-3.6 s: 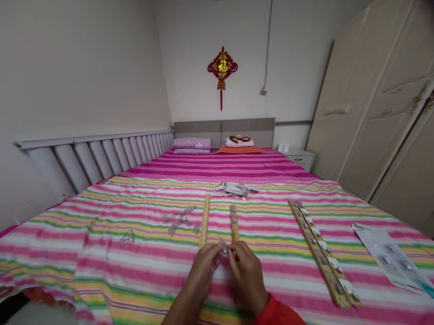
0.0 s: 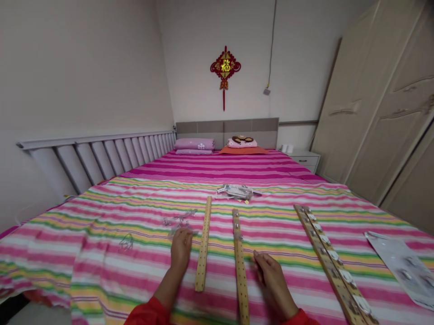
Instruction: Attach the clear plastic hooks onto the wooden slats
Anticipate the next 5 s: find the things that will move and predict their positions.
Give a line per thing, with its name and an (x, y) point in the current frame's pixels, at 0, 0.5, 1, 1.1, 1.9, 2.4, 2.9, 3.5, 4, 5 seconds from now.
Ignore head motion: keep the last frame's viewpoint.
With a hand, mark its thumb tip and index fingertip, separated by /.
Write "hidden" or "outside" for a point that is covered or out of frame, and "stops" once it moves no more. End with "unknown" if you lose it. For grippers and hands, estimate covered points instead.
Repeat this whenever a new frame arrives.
clear plastic hook: (193, 233) (200, 240) (216, 241) (218, 243) (220, 252) (230, 258) (242, 272) (244, 277) (246, 276) (248, 282)
left hand: (192, 235)/(194, 234) (196, 243)/(193, 241) (211, 244)/(208, 243) (214, 245)/(211, 243) (214, 255)/(210, 254) (225, 261)/(220, 260) (237, 272)/(232, 272) (241, 275)/(233, 268) (239, 270)/(233, 271) (244, 278)/(243, 279)
right hand: (255, 250)/(257, 265) (252, 244)/(250, 248) (240, 246)/(235, 239) (238, 245)/(235, 242) (233, 251)/(233, 244) (238, 268)/(239, 271) (253, 266)/(250, 273) (254, 274)/(251, 274) (254, 281)/(254, 271) (254, 276)/(253, 274)

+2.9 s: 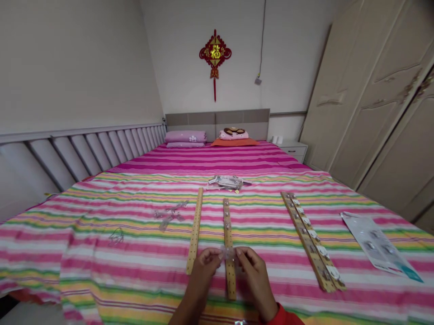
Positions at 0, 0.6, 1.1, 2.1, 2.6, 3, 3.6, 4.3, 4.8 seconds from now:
clear plastic hook: (229, 255) (231, 259) (232, 257) (234, 263) (231, 250) (229, 242) stops
left hand: (225, 255)/(220, 255) (228, 257)/(221, 252) (226, 253)/(221, 254) (230, 260)/(230, 261) (230, 249)/(227, 251) (226, 238)/(228, 240) (226, 236)/(227, 237) (226, 238)/(229, 235) (212, 232)/(213, 227)
right hand: (239, 248)/(236, 255) (240, 255)/(237, 255) (239, 261)/(240, 253) (239, 257)/(239, 255) (235, 245)/(236, 247) (232, 235)/(234, 238) (232, 234)/(234, 238) (232, 236)/(230, 235) (236, 237)/(236, 237)

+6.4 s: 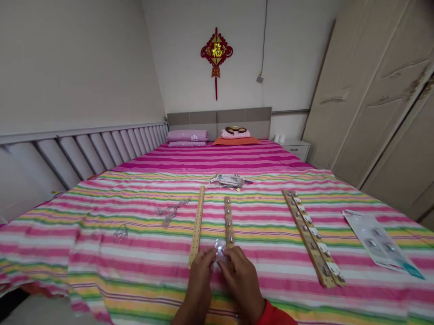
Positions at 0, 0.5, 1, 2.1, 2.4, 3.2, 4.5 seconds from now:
clear plastic hook: (220, 247) (226, 261) (234, 272) (232, 257) stops
left hand: (218, 249)/(215, 251) (230, 261)/(225, 260) (231, 263)/(228, 262) (230, 250)/(228, 251) (230, 251)/(226, 251) (228, 250)/(226, 253) (183, 199)/(184, 201)
right hand: (223, 259)/(220, 258) (232, 269)/(226, 267) (240, 265)/(239, 270) (236, 249)/(238, 258) (237, 250)/(240, 258) (235, 248)/(241, 256) (240, 243)/(239, 247)

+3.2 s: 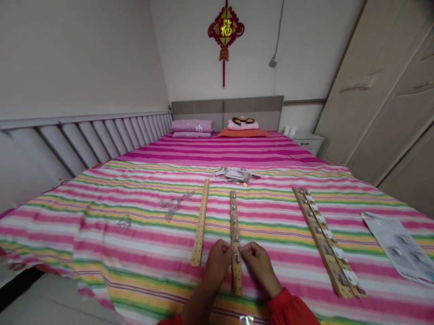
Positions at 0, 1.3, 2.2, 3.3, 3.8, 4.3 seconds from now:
clear plastic hook: hidden (189, 192) (228, 258) (242, 295) (239, 282) (239, 283)
left hand: (233, 248)/(231, 251) (187, 192)/(188, 194) (227, 265)/(224, 265) (240, 284)/(233, 288) (236, 271)/(232, 274) (234, 269)/(230, 274)
right hand: (241, 246)/(247, 255) (246, 242)/(245, 246) (254, 246)/(254, 254) (248, 286)/(251, 301) (243, 271)/(249, 286) (243, 269)/(250, 286)

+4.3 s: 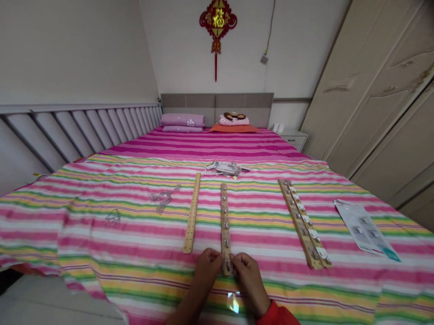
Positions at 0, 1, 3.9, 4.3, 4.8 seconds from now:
wooden slat with clear hooks: (225, 225) (224, 225) (287, 219) stops
clear plastic hook: (225, 210) (225, 210) (284, 205) stops
clear plastic hook: (226, 225) (226, 225) (289, 217) stops
clear plastic hook: (227, 242) (227, 242) (293, 232) stops
clear plastic hook: (228, 265) (227, 264) (299, 250) (305, 253) (305, 253)
left hand: (223, 254)/(219, 258) (225, 245)/(218, 262) unknown
right hand: (231, 253)/(237, 267) (232, 247)/(236, 264) (299, 257)/(297, 253) (302, 262)/(302, 257) unknown

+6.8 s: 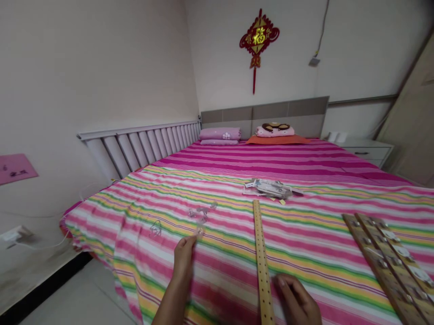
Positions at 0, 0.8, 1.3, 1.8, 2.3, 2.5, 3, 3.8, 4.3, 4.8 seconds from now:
clear plastic hook: (199, 233) (248, 273) (259, 291) (275, 324) outside outside outside outside stops
left hand: (195, 236)/(194, 242) (246, 282)/(243, 283) (257, 303)/(252, 304) (251, 318)/(260, 324) outside outside outside (262, 308)/(256, 313) (263, 305)/(258, 316) (261, 296)/(257, 317)
right hand: (278, 280)/(277, 281) (275, 288)/(271, 285) (282, 312)/(277, 311) outside outside outside outside (276, 313)/outside (275, 312)/(277, 321) (270, 304)/(278, 322)

